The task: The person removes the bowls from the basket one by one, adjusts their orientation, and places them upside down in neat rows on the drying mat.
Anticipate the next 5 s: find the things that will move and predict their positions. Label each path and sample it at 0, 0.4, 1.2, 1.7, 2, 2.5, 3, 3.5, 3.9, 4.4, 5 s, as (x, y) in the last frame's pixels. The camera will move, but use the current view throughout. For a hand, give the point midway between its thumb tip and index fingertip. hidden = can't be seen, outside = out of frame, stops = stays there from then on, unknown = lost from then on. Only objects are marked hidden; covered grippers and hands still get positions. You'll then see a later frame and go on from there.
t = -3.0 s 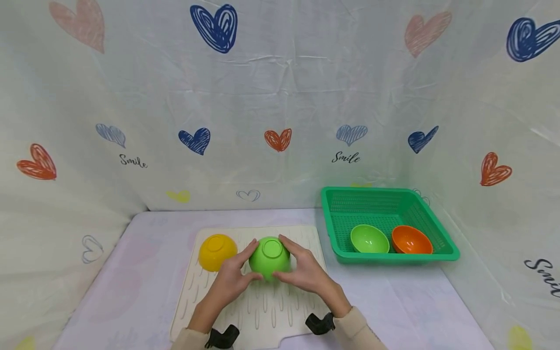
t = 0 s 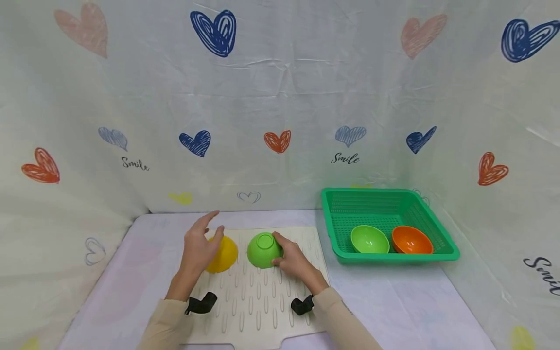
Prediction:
left hand: (216, 221) (178, 229) (189, 250) (187, 257) stops
right hand: (269, 249) (269, 249) (269, 249) (268, 249) (268, 235) (290, 196) (325, 180) (348, 194) (357, 203) (365, 216) (364, 229)

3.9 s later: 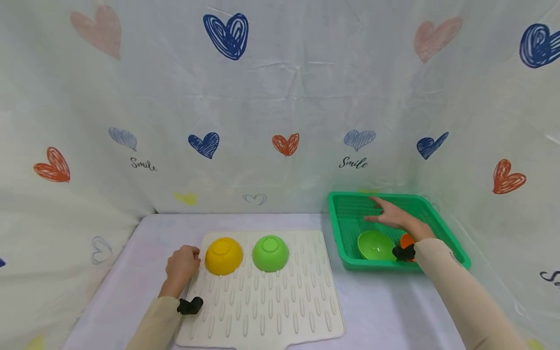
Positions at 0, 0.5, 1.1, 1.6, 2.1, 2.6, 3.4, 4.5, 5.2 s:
green plastic bowl: (376, 246) (376, 246) (377, 246) (370, 244) (359, 231) (355, 223) (334, 219) (305, 226) (299, 229)
left hand: (193, 259) (193, 260) (193, 260) (192, 259) (192, 259) (193, 259) (193, 260) (191, 255) (245, 218)
right hand: (365, 208) (373, 221) (372, 234) (373, 235) (367, 222) (364, 213) (342, 209) (315, 216) (308, 218)

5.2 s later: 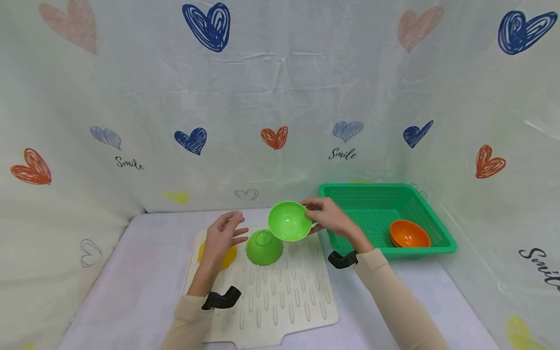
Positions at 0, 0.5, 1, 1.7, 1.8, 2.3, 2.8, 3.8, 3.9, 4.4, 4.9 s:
green plastic bowl: (290, 222) (285, 224) (285, 233) (284, 240) (284, 238) (293, 247) (295, 249) (304, 246) stops
left hand: (236, 214) (266, 226) (271, 232) (275, 240) (279, 242) (286, 258) (285, 253) (293, 246) stops
right hand: (299, 211) (295, 214) (296, 223) (303, 216) (303, 215) (294, 242) (298, 250) (309, 249) stops

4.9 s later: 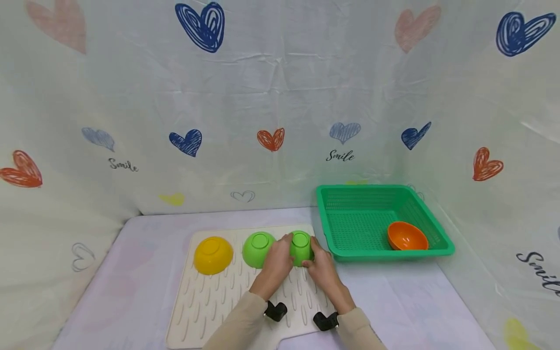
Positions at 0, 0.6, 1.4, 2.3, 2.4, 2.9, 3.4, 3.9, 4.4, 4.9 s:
orange plastic bowl: (407, 237) (407, 237) (407, 237) (407, 237) (407, 237) (407, 237) (407, 237) (407, 237) (399, 237) (380, 235)
left hand: (290, 247) (239, 223) (173, 243) (181, 260) stops
right hand: (305, 252) (306, 252) (306, 252) (303, 250) (298, 252) (343, 188) (382, 184) (395, 200) (386, 218) (386, 225)

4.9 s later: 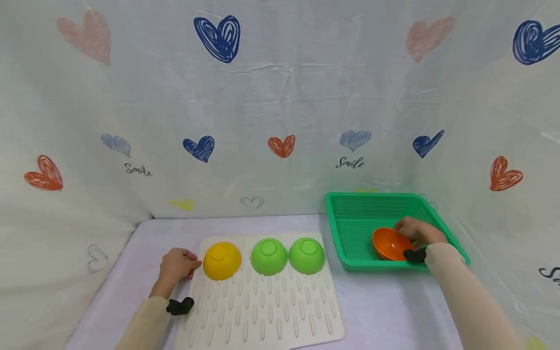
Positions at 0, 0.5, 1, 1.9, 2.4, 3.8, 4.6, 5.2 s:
orange plastic bowl: (392, 244) (381, 232) (377, 231) (369, 222) (362, 227) (295, 262) (264, 279) (253, 278)
left hand: (192, 266) (192, 267) (191, 267) (191, 266) (191, 267) (191, 266) (189, 265) (182, 251)
right hand: (398, 233) (374, 228) (371, 228) (366, 218) (360, 224) (289, 261) (259, 278) (247, 278)

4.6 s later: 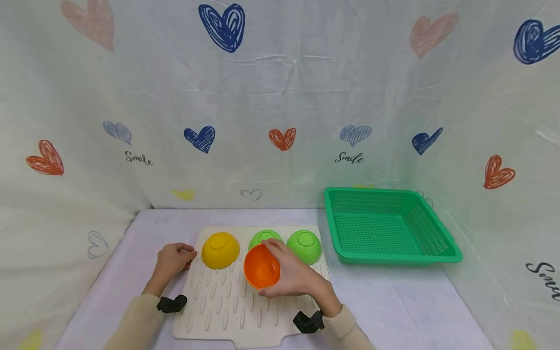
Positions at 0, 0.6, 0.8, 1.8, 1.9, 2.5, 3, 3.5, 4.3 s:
orange plastic bowl: (263, 267) (252, 267) (247, 266) (237, 271) (235, 272) (226, 269) (225, 270) (228, 276) (215, 291)
left hand: (188, 254) (182, 240) (198, 245) (227, 269) (225, 269) (212, 268) (217, 276) (221, 289) (205, 295)
right hand: (257, 267) (246, 267) (243, 268) (231, 272) (229, 272) (226, 263) (232, 254) (229, 268) (220, 288)

